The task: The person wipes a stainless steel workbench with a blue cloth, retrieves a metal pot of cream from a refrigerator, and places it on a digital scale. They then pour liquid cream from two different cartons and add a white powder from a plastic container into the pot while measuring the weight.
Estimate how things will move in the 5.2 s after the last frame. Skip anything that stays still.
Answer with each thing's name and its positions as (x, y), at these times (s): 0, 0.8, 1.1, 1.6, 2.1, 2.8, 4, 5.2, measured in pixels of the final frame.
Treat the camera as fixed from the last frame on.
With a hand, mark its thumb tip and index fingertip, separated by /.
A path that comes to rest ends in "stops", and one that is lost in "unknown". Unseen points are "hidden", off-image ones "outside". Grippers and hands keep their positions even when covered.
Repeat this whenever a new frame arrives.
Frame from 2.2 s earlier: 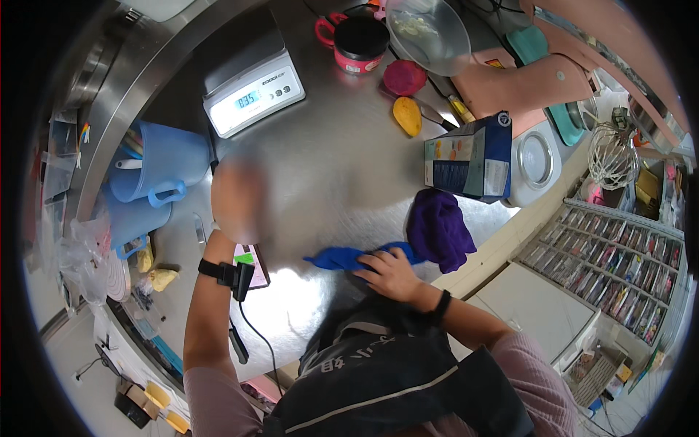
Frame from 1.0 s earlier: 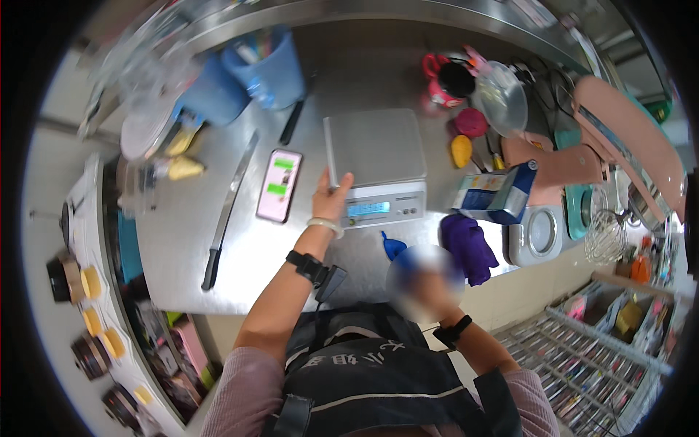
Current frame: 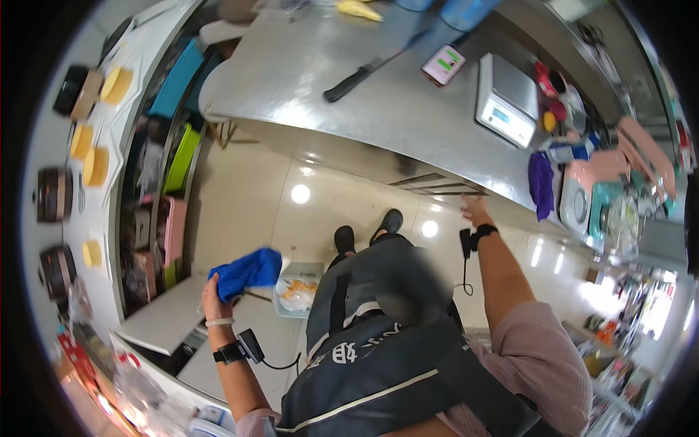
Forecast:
blue cloth: (247, 273) (300, 66) stops
steel pot of cream: hidden hidden (483, 185) (455, 162) (448, 170) (463, 244) (449, 232) (497, 116)
pink spatula: hidden hidden hidden hidden hidden (455, 239) (435, 254) (580, 141)
stainless steel refrigerator door: (491, 208) (507, 266) (502, 289) (490, 295) (493, 292) (524, 277) stops
left hand: (214, 271)/(226, 266) (469, 212)/(462, 219) (460, 198)/(454, 197) (431, 167)/(433, 168) (424, 166)/(423, 164) (424, 242)/(423, 230) (377, 219)/(393, 208) (404, 145)/(409, 129)
right hand: (457, 197)/(467, 194) (455, 309)/(460, 315) (475, 344)/(484, 349) (471, 375)/(491, 373) (473, 371)/(493, 370) (504, 278)/(519, 272) (466, 289)/(466, 277) (591, 151)/(588, 147)

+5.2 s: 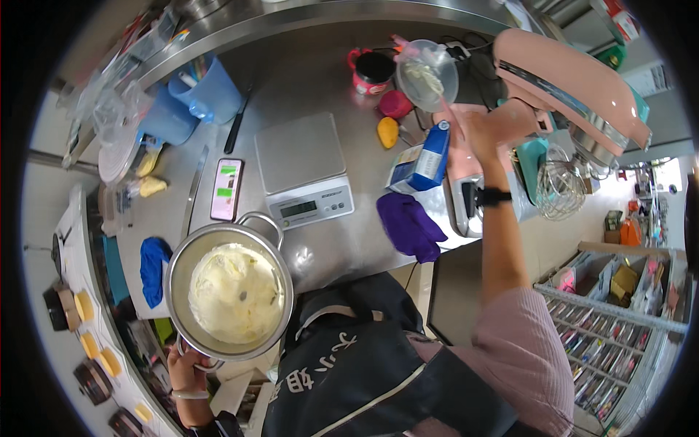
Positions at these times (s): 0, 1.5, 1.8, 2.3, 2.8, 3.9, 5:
steel pot of cream: (230, 291) (262, 150) stops
blue Anchor whipping cream carton: (422, 162) (422, 162) (422, 162) (427, 158) (389, 246) (164, 323) (170, 256)
left hand: (197, 357)/(195, 341) (181, 209)/(190, 181) (164, 199)/(189, 193) (201, 262)/(212, 255) (377, 296)/(380, 255) (131, 351)/(121, 318) (147, 251)/(146, 202)
right hand: (469, 121)/(464, 117) (328, 233)/(340, 211) (332, 232)/(342, 211) (421, 161)/(467, 145) (391, 278)/(446, 246) (285, 279)/(297, 258) (168, 249)/(178, 232)

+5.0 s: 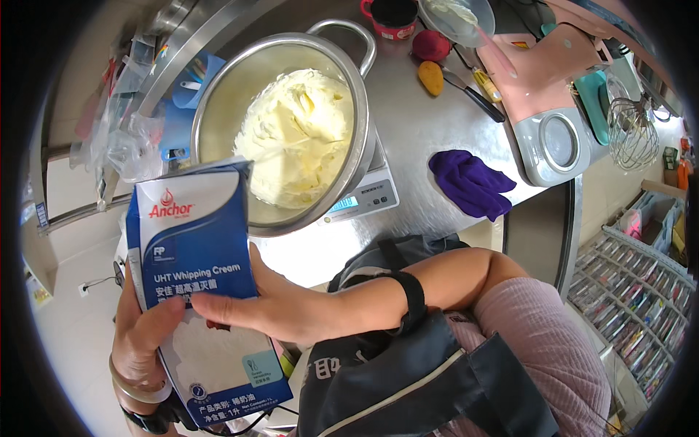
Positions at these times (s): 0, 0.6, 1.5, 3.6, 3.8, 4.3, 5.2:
blue Anchor whipping cream carton: (205, 290) (211, 296) (214, 300) (215, 305) (213, 305) (196, 278) (206, 273)
left hand: (176, 302)/(170, 238) (176, 298)/(170, 255) (160, 237)/(178, 224) (167, 252)/(177, 228) (165, 253)/(175, 229) (175, 318)/(160, 252) (189, 316)/(186, 259)
right hand: (196, 295)/(213, 255) (205, 279)/(193, 273) (217, 258)/(203, 265) (217, 260)/(203, 268) (216, 261)/(202, 269) (210, 237)/(192, 219) (209, 299)/(201, 263)

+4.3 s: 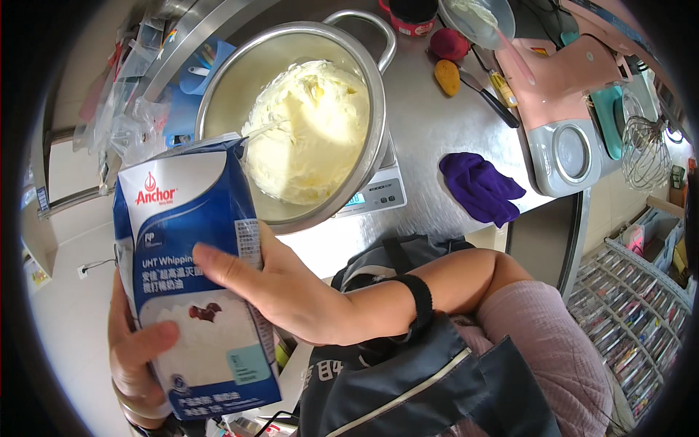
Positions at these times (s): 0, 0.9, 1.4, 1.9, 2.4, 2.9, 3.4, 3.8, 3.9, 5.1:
blue Anchor whipping cream carton: (197, 275) (210, 273) (206, 266) (213, 281) (211, 287) (215, 298) (218, 301) (206, 299) (206, 299) (222, 299)
left hand: (174, 322)/(160, 248) (189, 319)/(187, 257) (174, 262)/(181, 223) (192, 286)/(186, 239) (168, 262)/(179, 231) (155, 239)/(174, 236) (166, 255)/(174, 233) (140, 225)/(174, 227) (142, 216)/(170, 217) (168, 241)/(180, 230)
right hand: (212, 241)/(193, 218) (210, 302)/(202, 263) (203, 266)/(199, 242) (209, 271)/(200, 247) (210, 259)/(200, 248) (206, 253)/(203, 237) (210, 260)/(203, 240) (225, 228)/(198, 250) (238, 216)/(205, 248) (237, 225)/(209, 244)

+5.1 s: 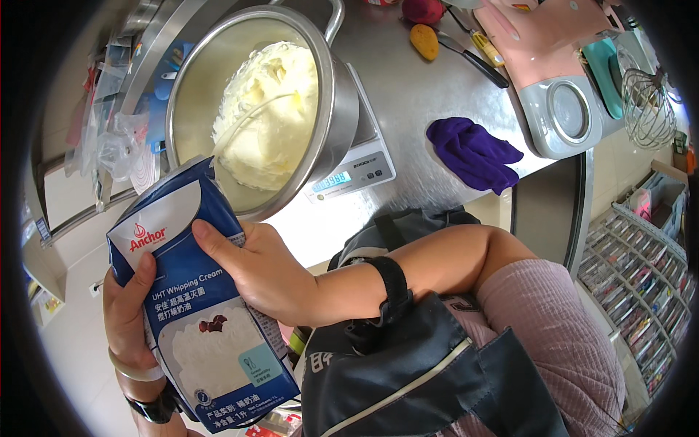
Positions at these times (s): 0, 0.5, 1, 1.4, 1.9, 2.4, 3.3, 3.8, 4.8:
blue Anchor whipping cream carton: (200, 295) (198, 291) (174, 279) (187, 287) (200, 263) (199, 286) (211, 302) (203, 266) (450, 123)
left hand: (144, 245)/(158, 232) (133, 270)/(150, 247) (130, 286)/(139, 250) (145, 301)/(152, 257) (157, 279)/(153, 244) (126, 238)/(143, 223) (159, 265)/(163, 239) (171, 318)/(158, 288) (433, 149)/(421, 125)
right hand: (200, 220)/(182, 242) (202, 206)/(182, 239) (182, 243)/(169, 265) (187, 225)/(172, 238) (183, 251)/(194, 233) (184, 214)/(171, 226) (195, 245)/(186, 252) (310, 276)/(307, 244) (439, 165)/(450, 118)

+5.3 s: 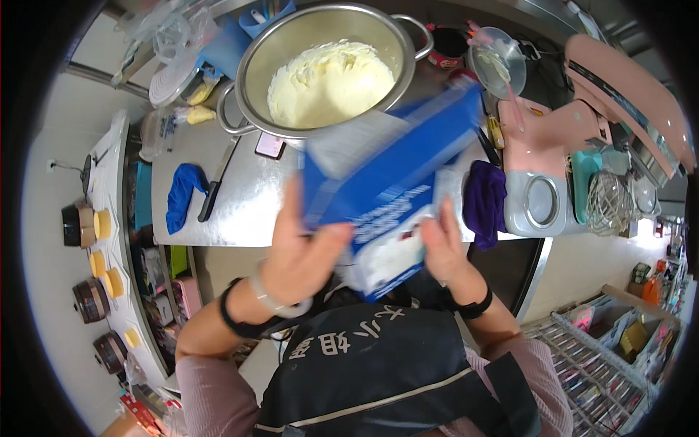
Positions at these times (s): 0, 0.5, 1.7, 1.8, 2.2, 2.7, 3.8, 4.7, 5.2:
blue Anchor whipping cream carton: (384, 186) (201, 159) (252, 205) (378, 237) (460, 162) (453, 162) stops
white and blue cream carton: hidden hidden hidden hidden hidden hidden hidden (420, 206) (397, 289)
stainless steel refrigerator door: hidden hidden hidden hidden hidden (248, 265) (246, 304) (247, 291) (249, 264)
left hand: (340, 216)/(329, 163) (193, 83)/(214, 110) (206, 209)/(209, 185) (300, 266)/(303, 208) (285, 248)/(289, 234) (260, 325)/(264, 315) (286, 365)/(268, 358) (307, 350)/(287, 344) (340, 338)/(326, 314)
right hand: (419, 221)/(413, 186) (232, 161)/(205, 186) (308, 224)/(308, 199) (395, 232)/(387, 204) (472, 177)/(477, 171) (354, 262)/(352, 254) (394, 227)/(402, 218) (425, 205)/(437, 208) (403, 302)/(422, 290)

